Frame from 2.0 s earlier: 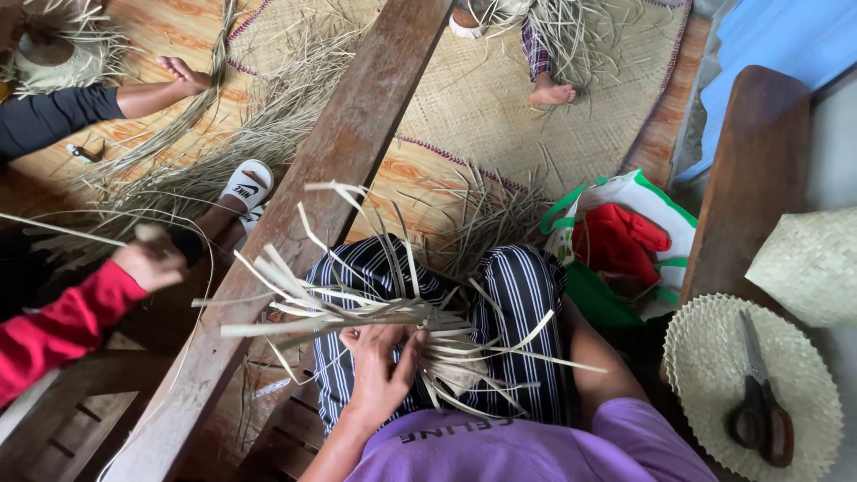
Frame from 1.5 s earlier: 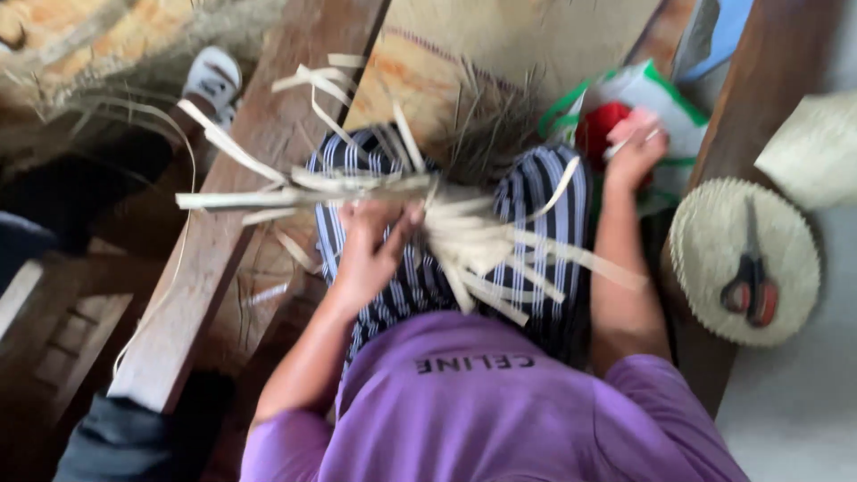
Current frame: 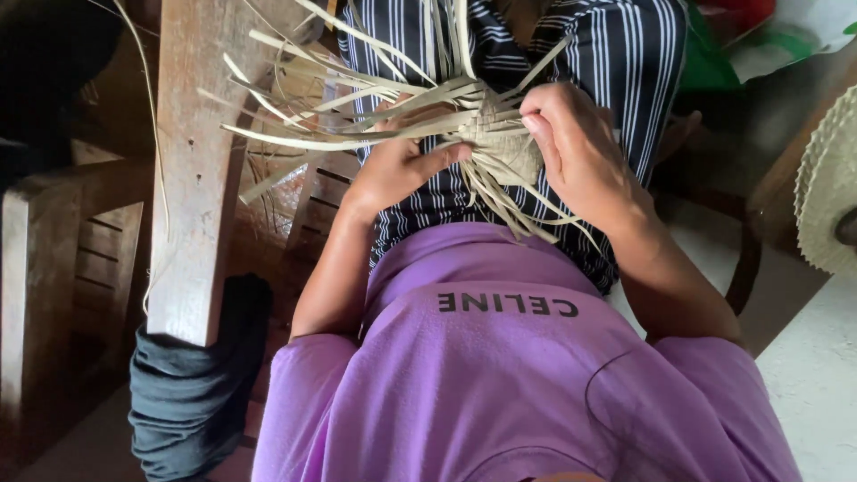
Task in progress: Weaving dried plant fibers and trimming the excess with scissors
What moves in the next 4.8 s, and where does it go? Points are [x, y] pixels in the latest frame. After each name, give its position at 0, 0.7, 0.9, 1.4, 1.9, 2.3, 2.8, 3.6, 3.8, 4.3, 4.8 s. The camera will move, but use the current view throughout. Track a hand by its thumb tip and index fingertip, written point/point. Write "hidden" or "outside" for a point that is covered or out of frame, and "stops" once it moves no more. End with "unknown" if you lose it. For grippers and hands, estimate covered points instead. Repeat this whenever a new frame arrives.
half-woven straw pouch with loose strands: [493, 134] [490, 131] [490, 135] [491, 128] [492, 118] [489, 116] [494, 115] [488, 112] stops
small knife with white wrapped handle: hidden [624, 164] [627, 161] [628, 155] [618, 157] [624, 151] [631, 143] [590, 156] [590, 148] hidden hidden
left hand: [464, 152]/[468, 127] [478, 143]/[478, 111] [469, 159]/[464, 134] [475, 140]/[479, 123] [485, 119]/[483, 122] [478, 127]/[486, 118] [480, 124]/[481, 123] [477, 111]/[472, 116] [477, 110]/[464, 121] [476, 118]/[469, 120] [405, 156]/[412, 125]
right hand: [531, 114]/[529, 114] [543, 159]/[509, 134] [543, 159]/[508, 137] [542, 156]/[502, 130] [516, 157]/[503, 112] [506, 138]/[495, 125] [526, 138]/[509, 118] [508, 129]/[495, 106] [519, 123]/[494, 104] [506, 129]/[501, 114] [519, 129]/[508, 118]

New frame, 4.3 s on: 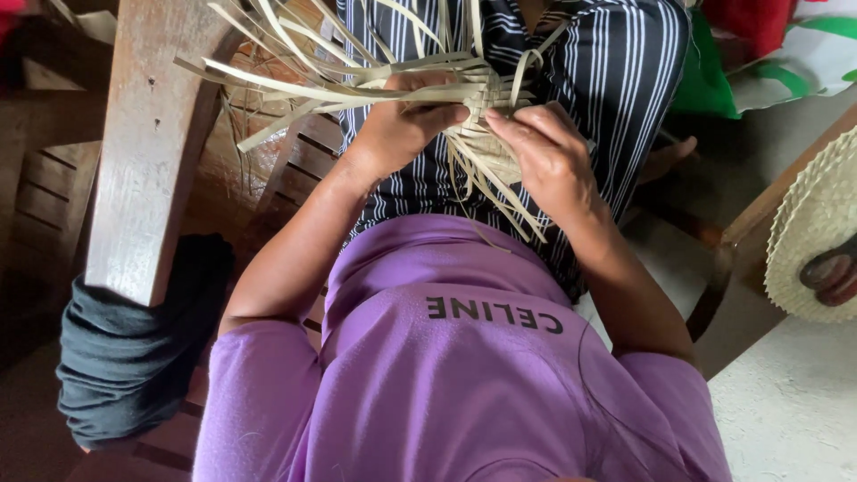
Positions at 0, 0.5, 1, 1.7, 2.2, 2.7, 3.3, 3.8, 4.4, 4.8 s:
half-woven straw pouch with loose strands: [487, 112] [481, 109] [475, 108] [470, 110] [452, 113] [453, 112] [454, 112] [473, 108] [479, 112] [484, 110]
small knife with white wrapped handle: hidden hidden hidden hidden hidden [580, 139] [588, 138] [608, 147] [560, 130] [530, 121]
left hand: [470, 112]/[462, 112] [388, 141]/[400, 109] [450, 114]/[440, 80] [461, 166]/[471, 143] [429, 135]/[430, 129] [430, 131]/[418, 134] [436, 131]/[421, 138] [462, 127]/[453, 131] [453, 123]/[457, 116] [464, 124]/[468, 119]
right hand: [499, 127]/[497, 111] [512, 130]/[503, 117] [517, 131]/[497, 122] [502, 125]/[496, 128] [486, 135]/[475, 120] [477, 132]/[467, 115] [483, 132]/[472, 114] [503, 131]/[490, 111] [522, 141]/[504, 111] [493, 130]/[505, 120]

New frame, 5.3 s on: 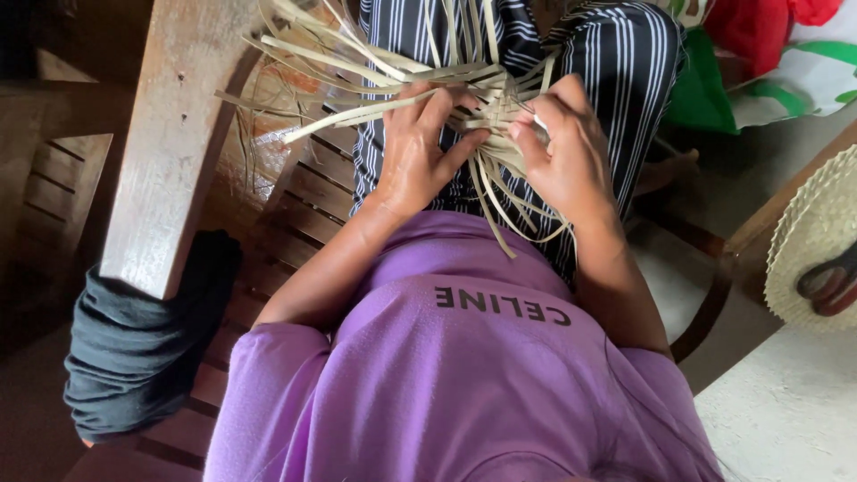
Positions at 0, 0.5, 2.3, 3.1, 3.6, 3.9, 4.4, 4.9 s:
half-woven straw pouch with loose strands: [495, 110] [503, 110] [522, 240] [507, 346] [601, 363] [614, 415] [749, 259] outside
small knife with white wrapped handle: [538, 120] hidden [612, 268] [638, 332] [654, 370] [658, 353] [665, 327] [735, 142]
left hand: [486, 133]/[472, 108] [482, 133]/[470, 111] [405, 425]/[423, 402] [469, 327]/[449, 319] [503, 419]/[472, 405] [491, 436]/[482, 424] [428, 477]/outside [737, 75]/[746, 2]
right hand: [515, 128]/[528, 129] [556, 123]/[570, 122] [559, 247]/[570, 256] [549, 352]/[573, 330] [609, 349]/[665, 319] [627, 403]/[711, 377] [737, 314]/[771, 293] [820, 72]/outside

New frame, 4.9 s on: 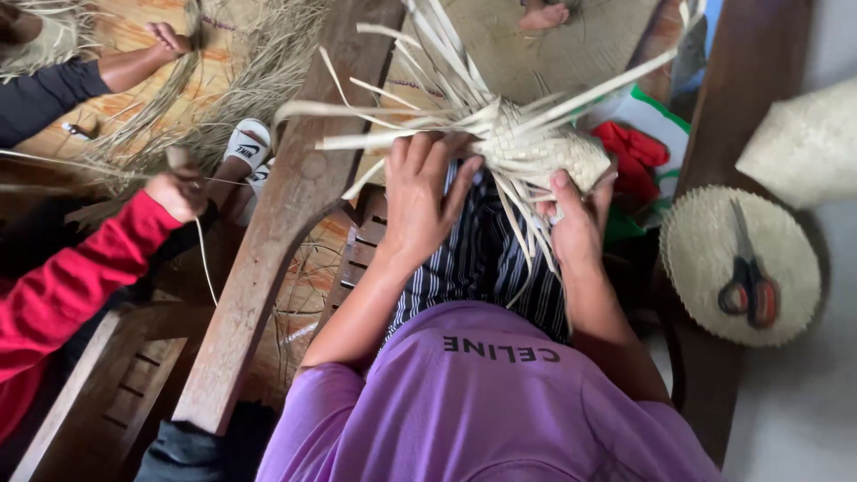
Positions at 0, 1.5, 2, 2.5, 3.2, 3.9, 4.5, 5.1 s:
half-woven straw pouch with loose strands: [538, 150] [463, 143] [476, 121] [472, 116] [491, 190] [501, 225] [510, 226] [510, 224]
scissors with black and red handles: [746, 268] [746, 268] [746, 268] [746, 268] [746, 268] [731, 278] [726, 288] [695, 248]
small knife with white wrapped handle: [554, 213] [524, 140] hidden hidden [610, 184] [695, 243] [687, 248] [687, 248]
left hand: [480, 165]/[470, 147] [431, 162]/[436, 163] [440, 138]/[439, 141] [426, 143]/[443, 131] [477, 181]/[478, 179] [504, 212]/[492, 217] [498, 204]/[530, 203] [497, 203]/[524, 204]
right hand: [558, 173]/[590, 149] [522, 134]/[509, 129] [508, 124]/[491, 107] [490, 165]/[473, 138] [609, 187]/[602, 169] [704, 246]/[710, 238] [722, 316]/[750, 300] [659, 266]/[689, 241]

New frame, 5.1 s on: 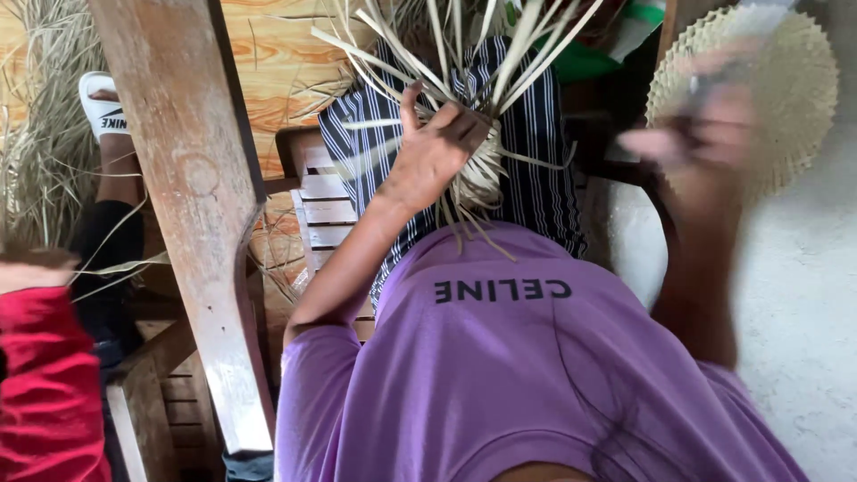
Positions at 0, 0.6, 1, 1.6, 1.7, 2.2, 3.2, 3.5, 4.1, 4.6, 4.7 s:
half-woven straw pouch with loose strands: [471, 161] [465, 173] [478, 168] [461, 175] [463, 175] [464, 182] [452, 178] stops
scissors with black and red handles: [710, 80] [536, 109] [547, 119] [524, 121] [525, 124] [516, 132] [517, 127] [515, 130] [524, 117] [480, 122] [471, 120]
left hand: [445, 136]/[481, 129] [451, 170]/[439, 152] [476, 163]/[462, 136] [462, 169]/[458, 136] [456, 168]/[455, 144] [453, 191]/[452, 163] [437, 187]/[434, 162] [434, 177]/[424, 142] [450, 171]/[449, 150] [456, 163]/[451, 143] [454, 166]/[452, 148]
right hand: [666, 138]/[707, 101] [479, 156]/[507, 111] [486, 166]/[518, 121] [473, 169]/[499, 114] [474, 168]/[501, 115] [471, 178]/[493, 121] [465, 172]/[490, 126] [463, 170]/[487, 125] [473, 160]/[499, 116] [457, 164]/[464, 123] [451, 161]/[456, 119]

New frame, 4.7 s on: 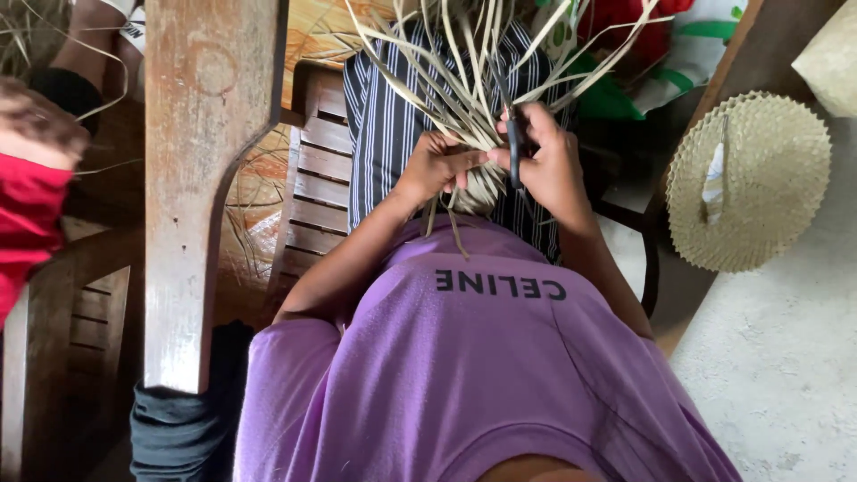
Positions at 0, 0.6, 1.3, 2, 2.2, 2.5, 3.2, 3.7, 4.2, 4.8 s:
half-woven straw pouch with loose strands: [479, 171] [478, 174] [493, 158] [502, 164] [494, 158] [495, 149] [497, 149] [495, 142] [496, 144] [510, 142]
scissors with black and red handles: [512, 123] [510, 118] [546, 86] [557, 71] [574, 63] [570, 119] [540, 143] stops
left hand: [483, 162]/[485, 144] [486, 160]/[491, 142] [492, 150]/[492, 129] [528, 150]/[527, 140] [518, 141]/[496, 154] [520, 113]/[501, 124] [529, 126]/[486, 142] [534, 111]/[497, 128] [532, 115]/[528, 127] [542, 121]/[505, 140]
right hand: [487, 156]/[506, 116] [487, 153]/[496, 111] [505, 130]/[522, 100] [510, 114]/[536, 77] [527, 103]/[556, 67] [530, 162]/[558, 124] [522, 188]/[533, 163] [523, 180]/[533, 160] [520, 182]/[532, 164] [526, 188]/[537, 166]

